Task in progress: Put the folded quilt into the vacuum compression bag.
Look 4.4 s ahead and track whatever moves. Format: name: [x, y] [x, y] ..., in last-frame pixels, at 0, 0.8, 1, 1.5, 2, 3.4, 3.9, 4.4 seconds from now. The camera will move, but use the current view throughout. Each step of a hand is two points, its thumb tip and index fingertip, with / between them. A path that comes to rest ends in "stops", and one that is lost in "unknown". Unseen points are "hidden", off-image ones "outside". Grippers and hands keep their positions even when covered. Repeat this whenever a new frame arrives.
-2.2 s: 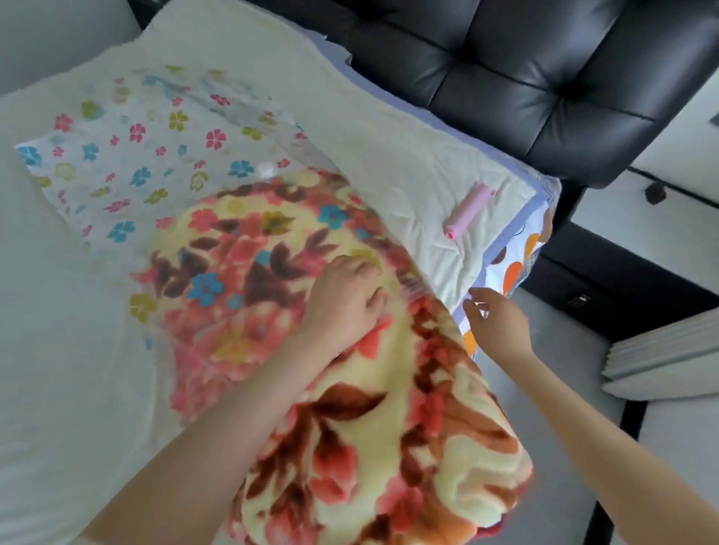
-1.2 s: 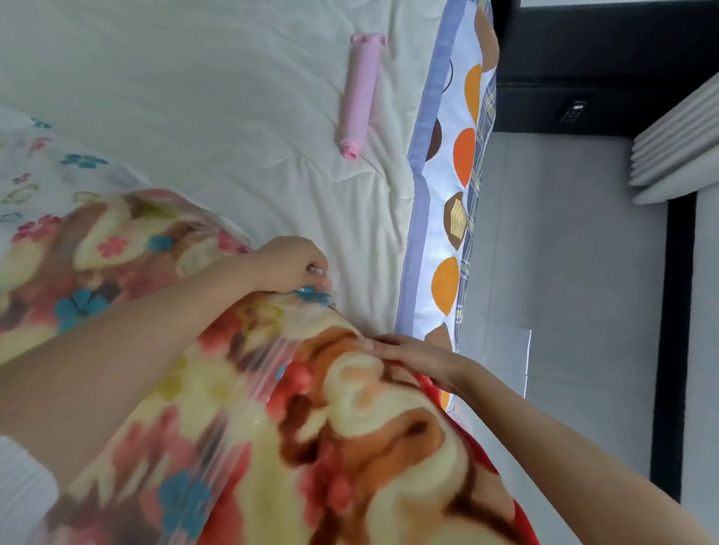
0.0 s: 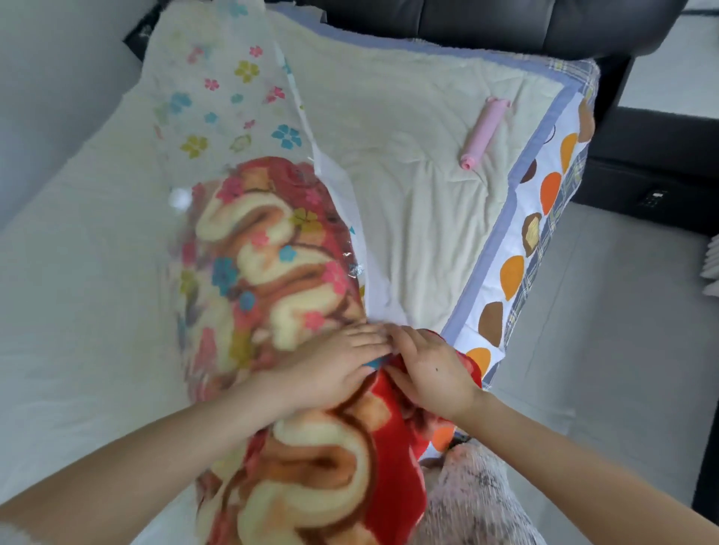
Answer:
red and cream floral quilt: [298, 360] [306, 371] [311, 366] [299, 365] [311, 323] [271, 343] [222, 308] [199, 171]
flower-printed vacuum bag: [258, 208] [235, 246] [263, 234] [237, 247] [225, 239] [45, 277] [43, 259] [143, 318]
left hand: [373, 365]/[385, 353] [223, 425]/[242, 432] [240, 451]/[232, 425] [254, 420]/[245, 396] [244, 368]/[271, 367] [48, 398]/[63, 433] [62, 347]/[66, 362] [52, 213]/[40, 199]
right hand: [395, 360]/[390, 335] [341, 351]/[351, 332] [299, 505]/[309, 414] [280, 469]/[215, 434] [311, 338]/[304, 321] [224, 220]/[195, 229] [27, 374]/[50, 332] [103, 300]/[21, 207]

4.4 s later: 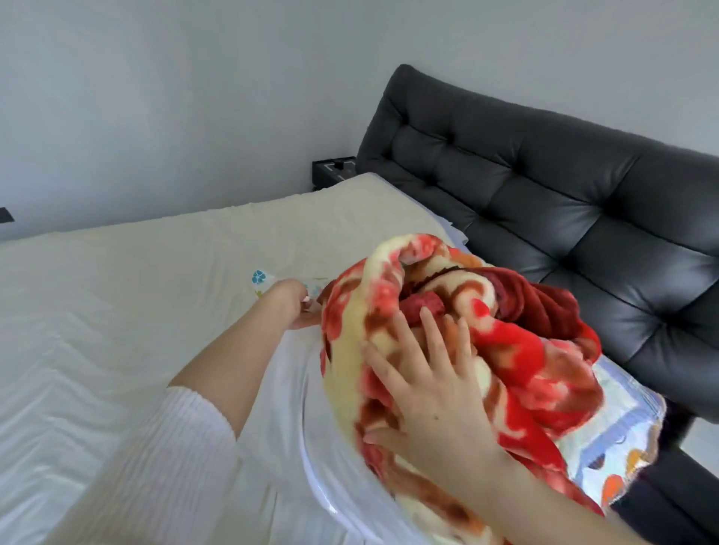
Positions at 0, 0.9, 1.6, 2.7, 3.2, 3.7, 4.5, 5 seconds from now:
red and cream floral quilt: [455, 371] [446, 379] [477, 370] [523, 338] [445, 455] [430, 510] [450, 505] [697, 394]
flower-printed vacuum bag: [303, 416] [310, 418] [360, 421] [412, 447] outside outside outside outside
left hand: [301, 304]/[309, 297] [326, 302]/[324, 310] [347, 286]/[345, 298] [388, 230]/[375, 244] [310, 391]/[299, 395] [254, 492]/[250, 473] [304, 483]/[282, 467] [332, 223]/[310, 207]
right hand: [370, 429]/[370, 344] [460, 360]/[429, 329] [445, 405]/[466, 417] [573, 398]/[582, 407] [505, 538]/outside outside outside outside

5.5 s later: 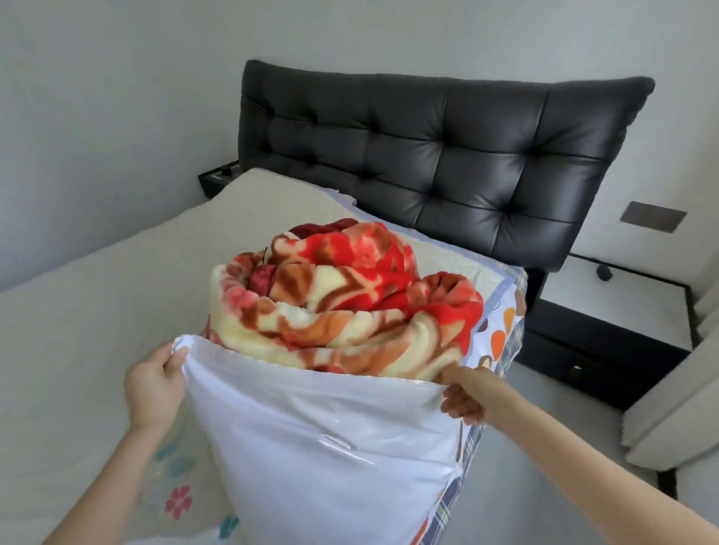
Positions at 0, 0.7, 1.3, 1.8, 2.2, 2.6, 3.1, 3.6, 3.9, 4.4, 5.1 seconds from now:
red and cream floral quilt: [343, 331] [342, 324] [336, 231] [342, 183] [354, 215] [349, 211] [305, 208] [258, 205] [228, 203] [239, 379] [239, 379]
flower-printed vacuum bag: [331, 455] [333, 451] [330, 255] [326, 297] [340, 322] [332, 322] [269, 179] [200, 85] [235, 240] [261, 414] [272, 442]
left hand: [178, 351]/[180, 349] [160, 326]/[160, 319] [89, 35]/[83, 70] [107, 172]/[115, 205] [108, 210]/[113, 217] [115, 198]/[124, 208] [39, 60]/[57, 80] outside outside outside [196, 382]/[192, 373]
right hand: [441, 379]/[449, 394] [487, 333]/[490, 341] [556, 103]/[552, 109] [508, 190]/[518, 192] [489, 208]/[498, 183] [442, 187]/[452, 198] [416, 63]/[421, 74] outside [432, 164]/[435, 183] [470, 343]/[476, 359] [283, 382]/[276, 347]

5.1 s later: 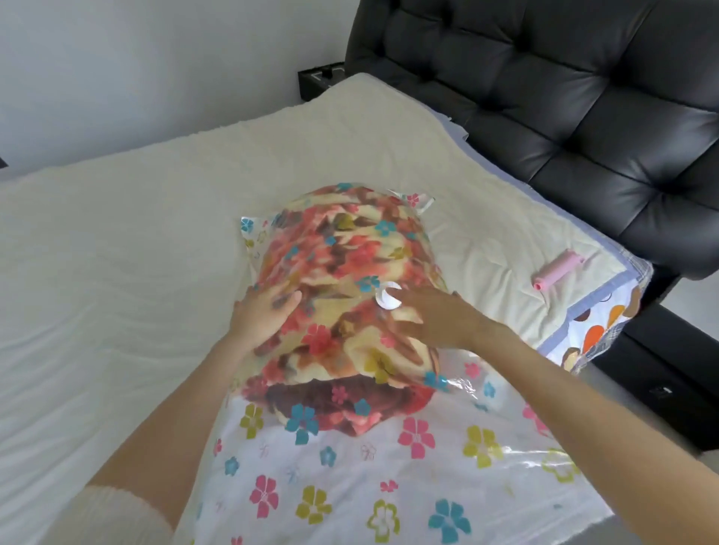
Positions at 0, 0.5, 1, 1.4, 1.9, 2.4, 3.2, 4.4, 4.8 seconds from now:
red and cream floral quilt: [343, 303] [367, 318] [351, 334] [365, 316] [356, 302] [356, 313] [354, 328] [324, 224] [312, 222]
flower-printed vacuum bag: [365, 376] [371, 343] [352, 352] [377, 348] [368, 337] [373, 361] [366, 349] [342, 268] [327, 270]
left hand: [300, 293]/[293, 282] [374, 364]/[360, 326] [317, 357]/[296, 367] [378, 332]/[365, 308] [387, 344]/[382, 318] [383, 364]/[379, 342] [272, 291]/[258, 316] [286, 212]/[278, 210] [278, 281]/[271, 277]
right hand: [393, 322]/[388, 283] [416, 384]/[423, 351] [352, 338]/[368, 300] [393, 299]/[400, 277] [397, 330]/[405, 309] [436, 399]/[441, 367] [450, 272]/[476, 281] [382, 188]/[386, 189] [366, 245]/[370, 229]

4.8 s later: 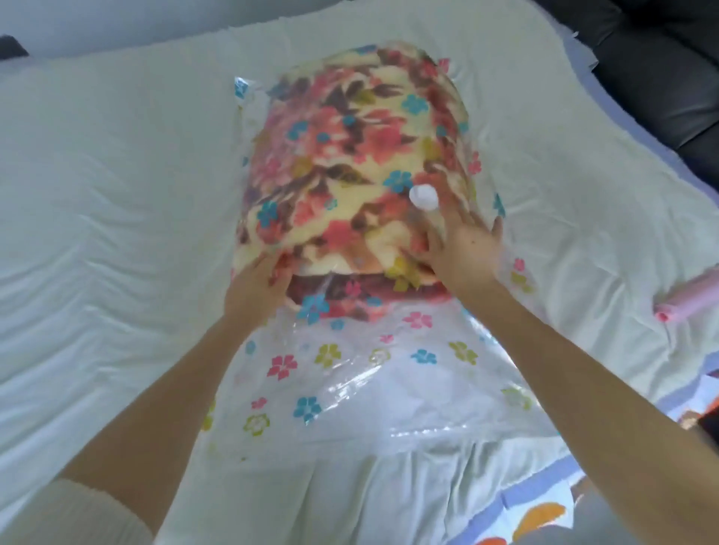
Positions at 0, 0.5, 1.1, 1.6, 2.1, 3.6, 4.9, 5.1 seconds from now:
red and cream floral quilt: [354, 180] [350, 231] [350, 231] [350, 231] [360, 216] [375, 258] stops
flower-printed vacuum bag: [365, 258] [380, 276] [357, 320] [349, 313] [376, 296] [376, 324] [340, 344] [333, 351]
left hand: [292, 266]/[286, 254] [210, 423]/[220, 438] [201, 458]/[202, 475] [207, 392]/[186, 383] [421, 316]/[428, 276] [238, 436]/[235, 445] [230, 475]/[229, 483] [231, 469]/[232, 478]
right hand: [433, 230]/[443, 204] [314, 442]/[308, 460] [312, 450]/[309, 456] [376, 417]/[376, 410] [418, 474]/[417, 480] [423, 397]/[447, 372] [280, 462]/[268, 452] [256, 471]/[256, 498]

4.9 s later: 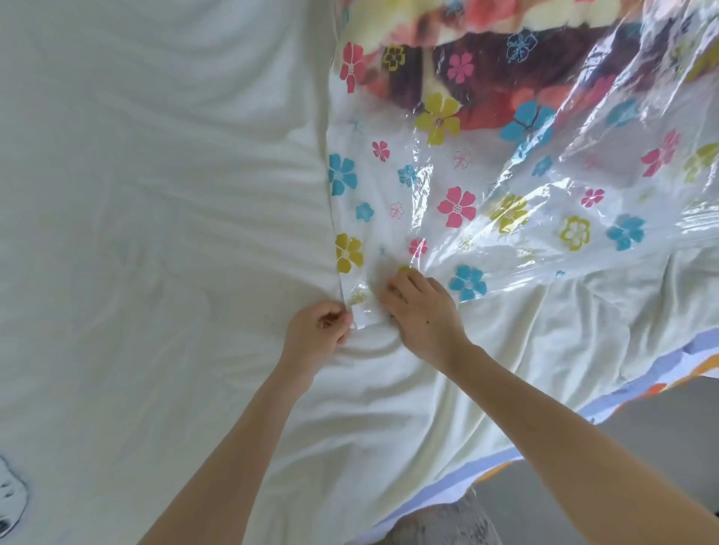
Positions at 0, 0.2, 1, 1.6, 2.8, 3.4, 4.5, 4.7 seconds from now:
flower-printed vacuum bag: [517, 135] [517, 138] [506, 159] [506, 165] [508, 172] [513, 178] [511, 184] [512, 185]
left hand: [345, 317]/[351, 324] [346, 311]/[353, 319] [337, 322]/[331, 339] [352, 307]/[352, 339] [354, 312]/[336, 343] [377, 299]/[382, 298] [378, 310]/[386, 317] [375, 307]/[378, 314]
right hand: [406, 304]/[388, 293] [387, 309]/[395, 338] [356, 321]/[367, 335] [366, 307]/[362, 326] [404, 296]/[404, 304] [412, 304]/[408, 324] [399, 308]/[408, 312] [416, 296]/[414, 305]

